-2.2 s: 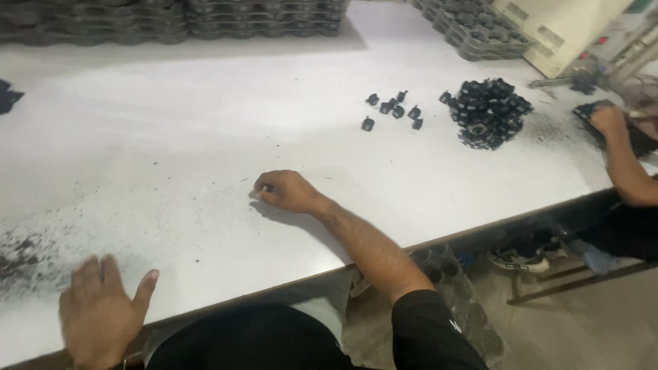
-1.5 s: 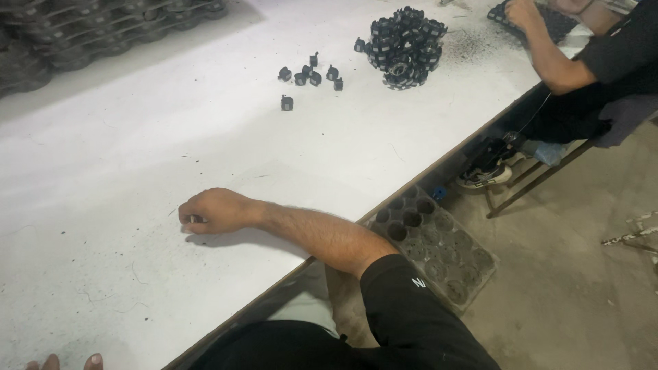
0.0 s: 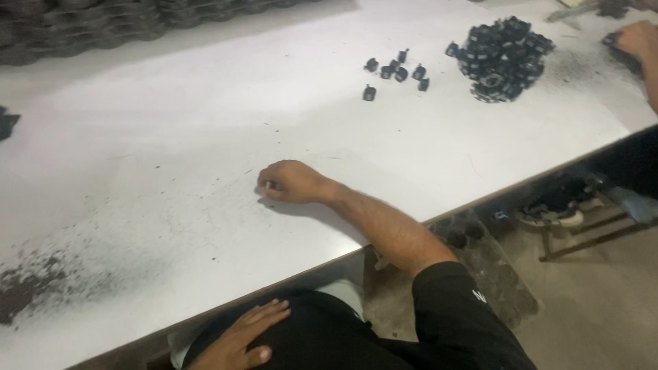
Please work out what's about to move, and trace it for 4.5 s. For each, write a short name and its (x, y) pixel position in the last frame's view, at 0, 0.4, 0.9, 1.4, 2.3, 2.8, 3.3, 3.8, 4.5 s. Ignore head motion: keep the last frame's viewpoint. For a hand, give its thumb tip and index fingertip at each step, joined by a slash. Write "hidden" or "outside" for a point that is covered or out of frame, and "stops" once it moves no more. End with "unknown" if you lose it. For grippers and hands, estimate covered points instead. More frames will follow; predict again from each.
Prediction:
small blade with yellowish taped grip: (268, 184) (269, 174) (273, 175) (274, 171) (269, 162) (271, 155) (272, 153) (259, 154) (256, 156)
left hand: (272, 349)/(286, 315) (299, 290)/(293, 268) (187, 369)/outside (283, 284)/(291, 265) (263, 259)/(263, 261) (211, 284)/(208, 292) (190, 283)/(193, 289) (212, 297)/(216, 307) (251, 304)/(249, 306)
right hand: (263, 193)/(261, 186) (266, 182)/(265, 174) (273, 185)/(268, 176) (271, 178)/(268, 168) (268, 168)/(265, 157) (271, 161)/(271, 150) (276, 159)/(277, 152) (269, 162)/(264, 154) (264, 170)/(260, 160)

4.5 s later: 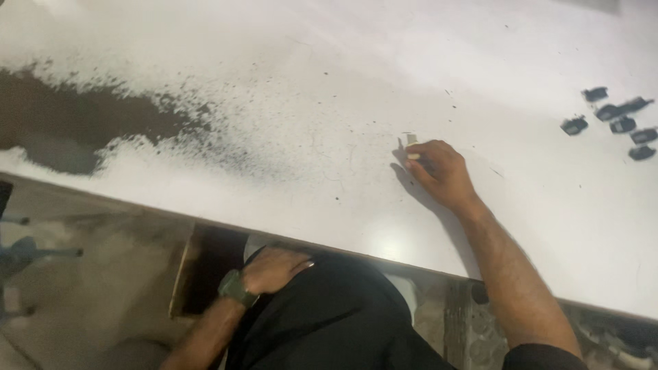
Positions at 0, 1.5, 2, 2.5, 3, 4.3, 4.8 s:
small blade with yellowish taped grip: (412, 149) (304, 186) (361, 164) (420, 140) (420, 140) (428, 249) (398, 269)
black stator core with metal center: hidden hidden hidden (156, 118) (156, 118) (389, 259) (374, 254)
left hand: (312, 266)/(304, 261) (260, 261)/(251, 234) (275, 272)/(263, 244) (382, 326)/(376, 243) (381, 222)/(388, 239) (382, 274)/(399, 249) (364, 255)/(366, 243)
right hand: (405, 163)/(408, 151) (290, 222)/(287, 199) (375, 159)/(391, 137) (392, 217)/(337, 190) (360, 222)/(362, 210) (415, 250)/(431, 239) (377, 264)/(387, 257)

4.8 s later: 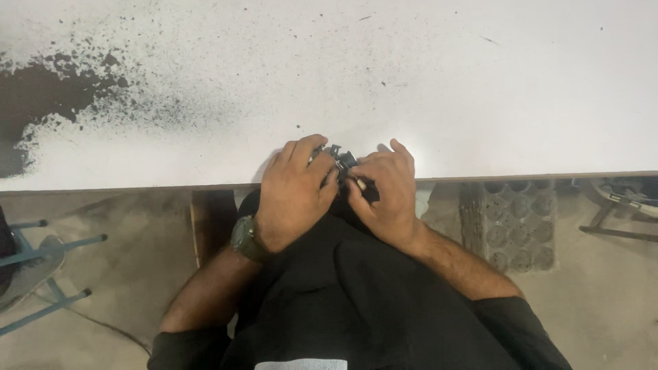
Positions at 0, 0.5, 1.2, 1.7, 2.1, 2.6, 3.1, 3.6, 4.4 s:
small blade with yellowish taped grip: (358, 182) (358, 162) (358, 155) (350, 157) (347, 160) (365, 154) (368, 143) (360, 145) (346, 154)
black stator core with metal center: (334, 172) (333, 160) (338, 150) (337, 149) (337, 150) (339, 153) (337, 151) (339, 149) (339, 154)
left hand: (332, 175)/(330, 161) (335, 162)/(332, 152) (341, 158)/(339, 151) (340, 157)/(333, 152) (336, 153)/(332, 147) (339, 151)/(329, 137) (328, 144)/(331, 134) (330, 143)/(329, 132) (326, 155)/(321, 145)
right hand: (351, 181)/(356, 170) (354, 165)/(358, 153) (355, 164)/(357, 151) (359, 162)/(361, 149) (357, 163)/(356, 154) (359, 155)/(365, 144) (358, 151)/(361, 141) (351, 154)/(356, 143) (348, 160)/(350, 151)

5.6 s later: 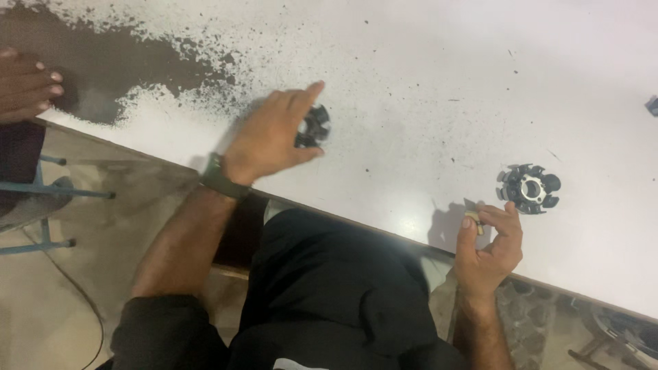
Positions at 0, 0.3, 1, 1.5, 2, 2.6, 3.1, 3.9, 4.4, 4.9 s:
small blade with yellowish taped grip: (473, 219) (458, 230) (421, 239) (424, 234) (424, 238) (429, 232) (430, 228) (421, 234) stops
black stator core with metal center: (308, 125) (403, 213) (401, 214) (401, 214) (404, 213) stops
left hand: (324, 156)/(321, 80) (401, 247)/(428, 172) (401, 216)/(403, 207) (401, 216)/(399, 211) (398, 214)/(399, 207) (401, 213)/(400, 196) (401, 206)/(407, 197) (399, 208)/(403, 200) (397, 208)/(397, 205) (388, 214)/(387, 210)
right hand: (469, 219)/(480, 214) (453, 232)/(468, 229) (412, 231)/(421, 224) (416, 230)/(424, 222) (416, 228)/(421, 223) (422, 225)/(430, 220) (422, 224)/(429, 217) (413, 228)/(421, 222) stops

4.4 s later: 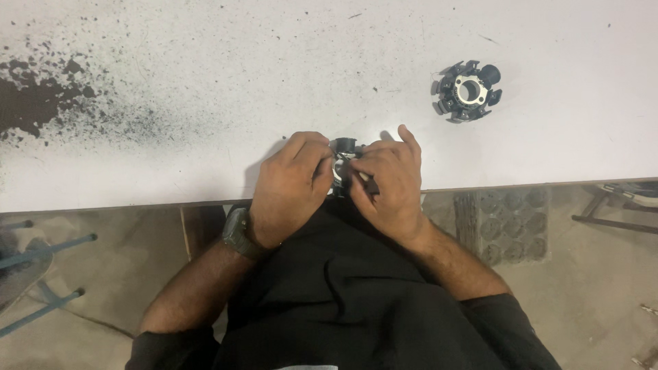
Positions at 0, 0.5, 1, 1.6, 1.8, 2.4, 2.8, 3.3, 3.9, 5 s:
small blade with yellowish taped grip: (362, 176) (363, 176) (464, 172) (628, 165) (645, 183) (542, 116) (565, 110) (544, 127) (532, 127) (366, 162)
black stator core with metal center: (468, 91) (468, 91) (468, 91) (488, 99) (451, 159) (184, 151) outside outside outside hidden
black stator core with metal center: (341, 169) (343, 166) (350, 164) (485, 83) (449, 144) (181, 139) outside outside outside hidden
left hand: (327, 161)/(324, 157) (323, 169)/(318, 165) (340, 181)/(294, 111) (492, 129)/(522, 69) (451, 180)/(488, 127) unknown

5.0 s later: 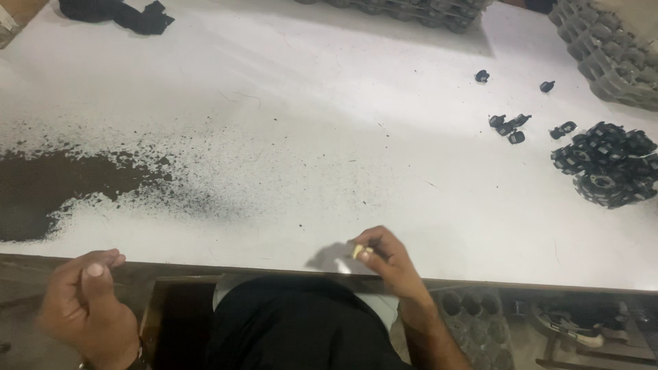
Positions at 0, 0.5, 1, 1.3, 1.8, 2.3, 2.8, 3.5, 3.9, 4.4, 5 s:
small blade with yellowish taped grip: (359, 251) (366, 227) (361, 227) (363, 224) (365, 230) (367, 234) (367, 230) (373, 223) (373, 224) (373, 220) (374, 219)
left hand: (97, 274)/(112, 266) (235, 228)/(209, 205) (233, 229)/(209, 206) (232, 229)/(209, 207) (231, 228)/(209, 208) (232, 229)/(212, 209) (232, 226)/(211, 208) (233, 224)/(213, 205) (237, 224)/(215, 205) (275, 269)/(250, 241) (171, 150)/(148, 126)
right hand: (359, 253)/(355, 244) (370, 232)/(368, 226) (366, 235)/(365, 227) (364, 237)/(364, 229) (365, 237)/(366, 228) (368, 240)/(370, 232) (368, 238)/(370, 230) (370, 232)/(374, 223) stops

